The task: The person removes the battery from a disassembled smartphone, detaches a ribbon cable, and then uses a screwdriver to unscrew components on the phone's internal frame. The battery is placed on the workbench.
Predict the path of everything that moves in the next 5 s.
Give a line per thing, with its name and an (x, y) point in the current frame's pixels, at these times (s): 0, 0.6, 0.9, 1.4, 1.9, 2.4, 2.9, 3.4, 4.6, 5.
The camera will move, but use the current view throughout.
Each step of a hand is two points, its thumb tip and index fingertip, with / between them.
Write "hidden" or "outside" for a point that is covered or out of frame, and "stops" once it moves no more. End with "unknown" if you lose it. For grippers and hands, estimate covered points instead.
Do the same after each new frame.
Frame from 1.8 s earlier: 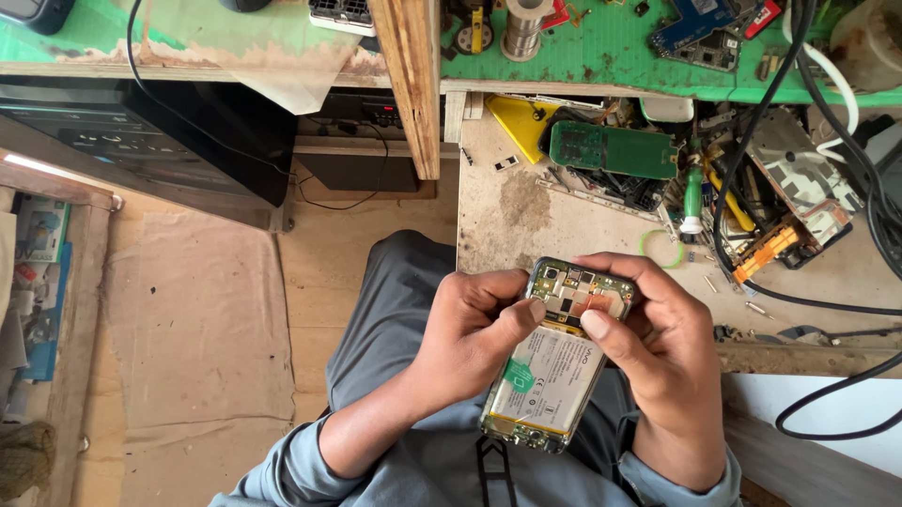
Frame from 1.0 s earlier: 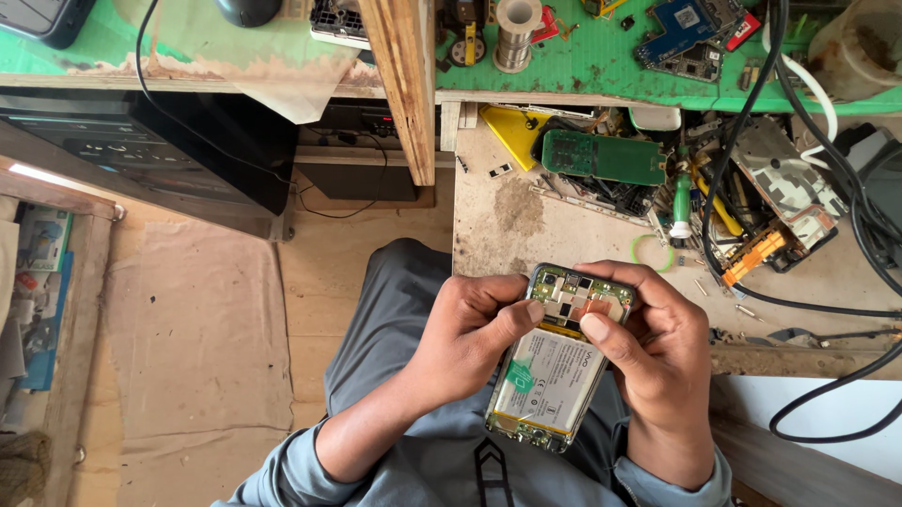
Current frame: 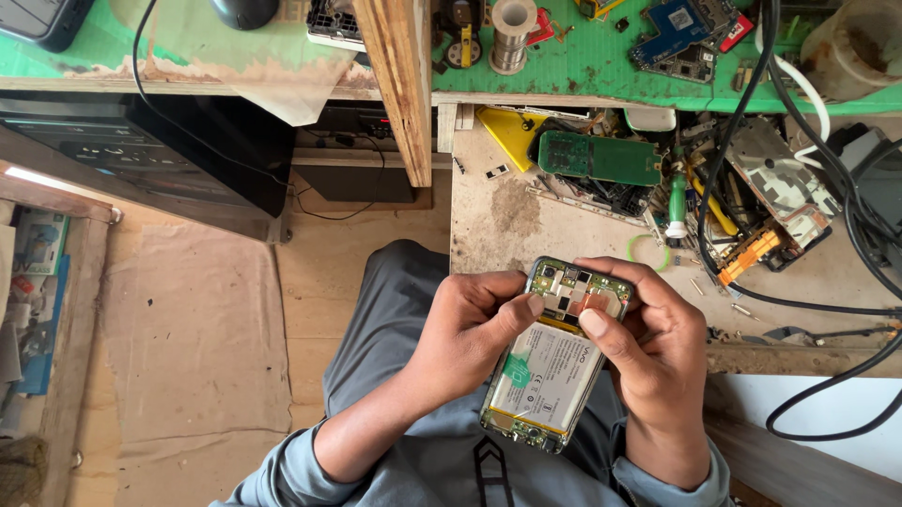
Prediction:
opened smartphone frame: (555, 355) (561, 344) (564, 341) (557, 331) (556, 332) (557, 330) (559, 337) (561, 340) (565, 340) (557, 335)
white phone battery with green tab: (545, 377) (558, 367) (564, 362) (561, 356) (560, 357) (560, 356) (562, 363) (563, 364) (568, 365) (560, 346)
left hand: (539, 301)/(539, 322) (530, 293)/(541, 315) (530, 299)/(541, 318) (529, 307)/(523, 335) (531, 308)/(521, 336) (530, 312)/(515, 336) (533, 315)/(519, 337) (534, 316)/(517, 338) (535, 319)/(520, 345) (528, 315)/(529, 331)
right hand: (588, 314)/(588, 266) (607, 316)/(630, 240) (602, 312)/(635, 295) (571, 307)/(579, 291) (572, 310)/(581, 290) (574, 309)/(586, 297) (574, 315)/(583, 298) (581, 318)/(595, 299) (577, 324)/(606, 308) (534, 368)/(575, 370)

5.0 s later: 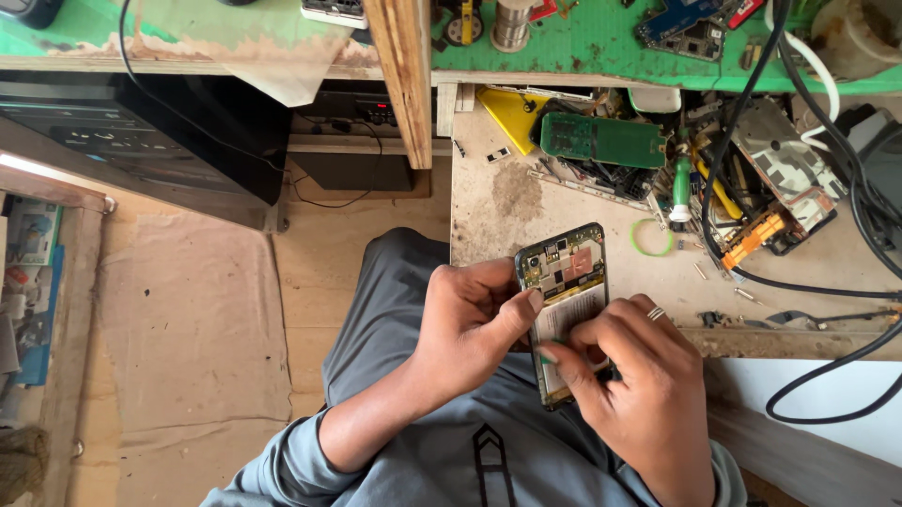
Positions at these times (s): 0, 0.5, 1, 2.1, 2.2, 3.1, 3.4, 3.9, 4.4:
opened smartphone frame: (567, 313) (570, 323) (559, 319) (552, 314) (551, 312) (593, 300) (590, 308) (563, 340) (549, 352)
white phone battery with green tab: (571, 324) (573, 331) (577, 347) (614, 243) (609, 236) hidden hidden (622, 277) (622, 277)
left hand: (538, 293)/(538, 310) (547, 294)/(519, 325) (540, 286)/(530, 312) (506, 265)/(509, 295) (505, 261)/(511, 292) (526, 291)/(541, 301) (532, 300)/(532, 312) (530, 317)/(514, 336) (532, 321)/(497, 339)
right hand: (544, 346)/(586, 348) (530, 364)/(576, 370) (556, 361)/(582, 385) (607, 257)/(627, 271) (601, 258)/(618, 263) (620, 331)/(621, 304) (615, 343)/(617, 307) (608, 293)/(630, 199) (570, 297)/(570, 250)

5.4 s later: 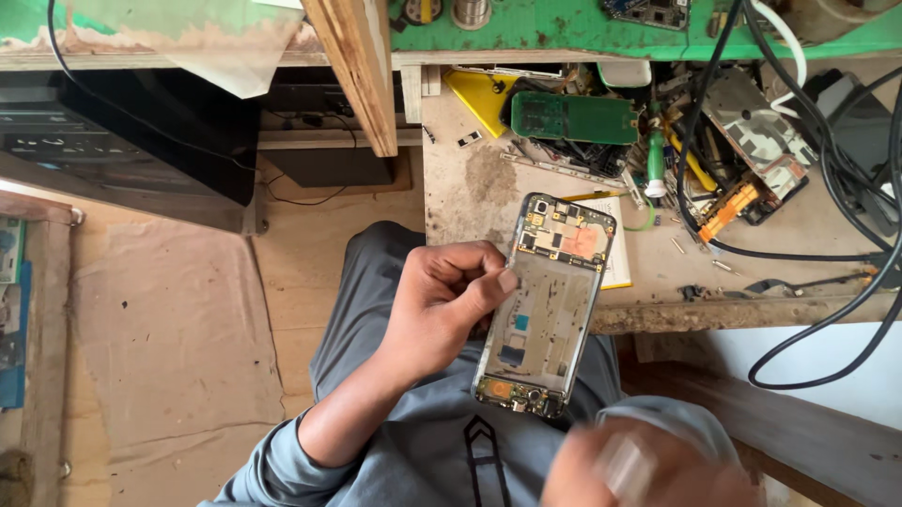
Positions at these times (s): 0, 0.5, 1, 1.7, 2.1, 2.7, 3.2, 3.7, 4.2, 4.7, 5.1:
opened smartphone frame: (545, 304) (536, 305) (539, 294) (553, 290) (547, 290) (547, 302) (545, 304) (544, 307) (543, 311) (549, 326) (550, 327)
left hand: (510, 276)/(495, 304) (497, 278)/(482, 306) (497, 273)/(493, 300) (497, 265)/(504, 289) (472, 244)/(493, 285) (504, 261)/(523, 270) (508, 261)/(521, 275) (507, 270)/(518, 279) (517, 288)/(518, 291) (529, 310)/(511, 314) (490, 300)/(519, 310)

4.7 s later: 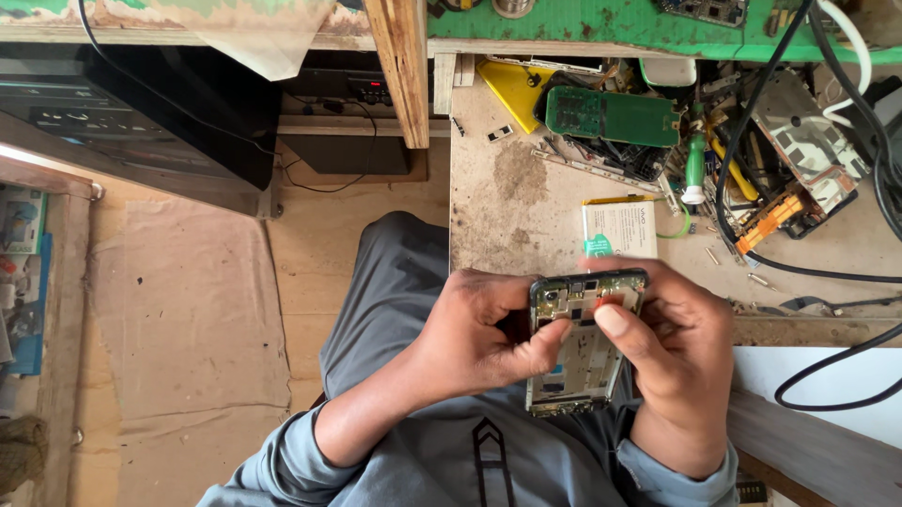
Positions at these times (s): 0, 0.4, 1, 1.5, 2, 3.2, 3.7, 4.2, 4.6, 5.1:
left hand: (562, 325)/(541, 327) (523, 313)/(550, 324) (538, 324)/(544, 324) (549, 313)/(544, 325) (547, 306)/(549, 318) (541, 286)/(523, 333) (555, 312)/(553, 326) (557, 306)/(542, 328) (555, 308)/(547, 326) (556, 306)/(550, 326)
right hand: (609, 309)/(604, 272) (608, 302)/(605, 296) (602, 303)/(603, 298) (605, 299)/(602, 283) (614, 297)/(611, 238) (589, 303)/(598, 291) (602, 306)/(605, 289) (597, 300)/(598, 280) (596, 302)/(598, 287) (596, 299)/(596, 277)

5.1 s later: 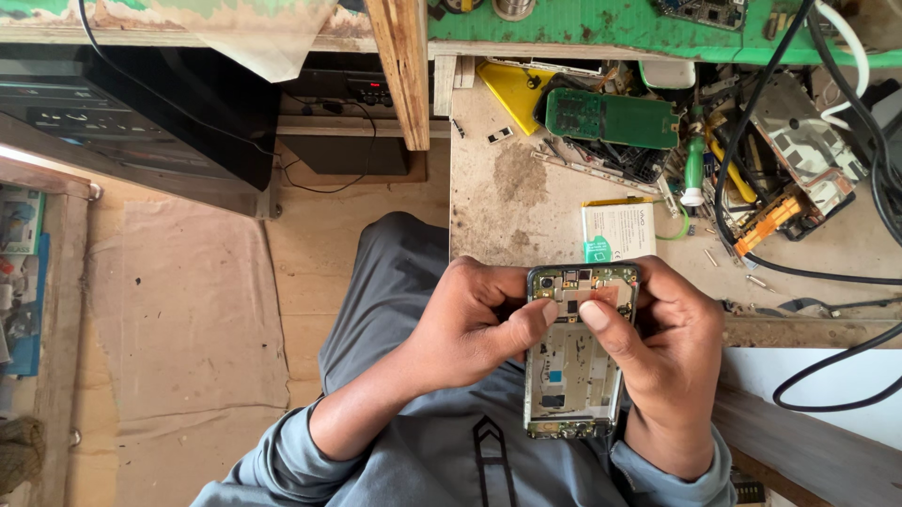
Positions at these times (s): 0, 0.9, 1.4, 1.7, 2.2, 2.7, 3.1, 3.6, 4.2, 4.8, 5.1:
opened smartphone frame: (576, 349) (575, 314) (565, 345) (566, 339) (566, 339) (566, 339) (563, 337) (562, 342) (563, 331) (564, 339) (562, 338)
left hand: (551, 309)/(545, 328) (530, 279)/(541, 293) (537, 308)/(513, 327) (544, 315)/(517, 332) (548, 328)/(509, 337) (549, 329)/(508, 339) (549, 326)/(509, 335) (549, 329)/(510, 340) (547, 319)/(508, 331) (549, 323)/(515, 333) (548, 314)/(515, 329)
right hand: (591, 302)/(591, 279) (653, 332)/(655, 291) (641, 289)/(639, 281) (632, 285)/(640, 281) (627, 282)/(640, 278) (624, 285)/(637, 280) (615, 278)/(628, 272) (617, 279)/(626, 279) (622, 275)/(632, 270) (616, 277)/(628, 272) (617, 267)/(627, 266)

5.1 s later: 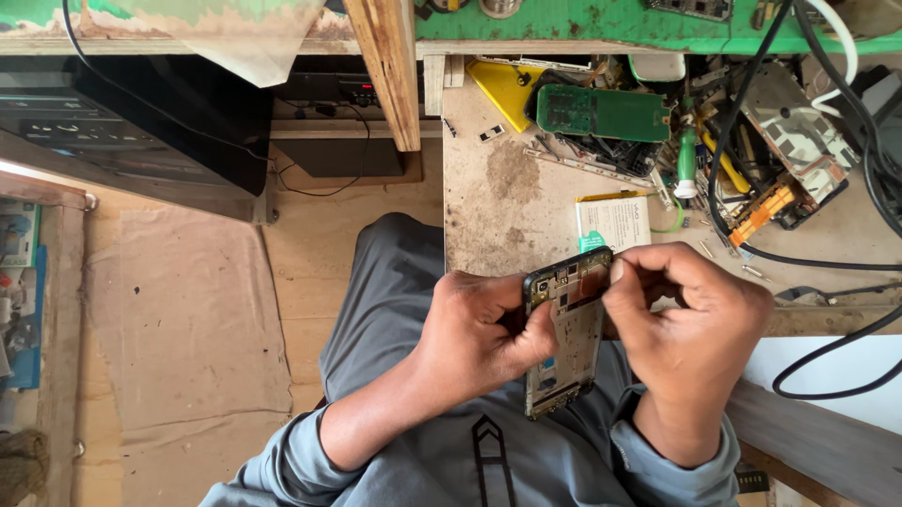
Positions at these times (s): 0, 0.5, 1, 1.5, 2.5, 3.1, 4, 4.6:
opened smartphone frame: (565, 332) (568, 330) (556, 336) (552, 330) (568, 293) (582, 266) (582, 262) (586, 285)
left hand: (550, 308)/(518, 324) (549, 306)/(517, 325) (525, 288)/(522, 312) (516, 281)/(526, 301) (509, 276)/(525, 276) (509, 268)/(524, 233) (505, 267)/(519, 231) (513, 272)/(524, 253)
right hand: (617, 259)/(628, 258) (642, 263)/(632, 262) (685, 265)/(660, 302) (702, 393)/(700, 372) (654, 327)/(667, 299) (721, 273)/(694, 248) (726, 280)/(694, 242) (722, 280)/(699, 252)

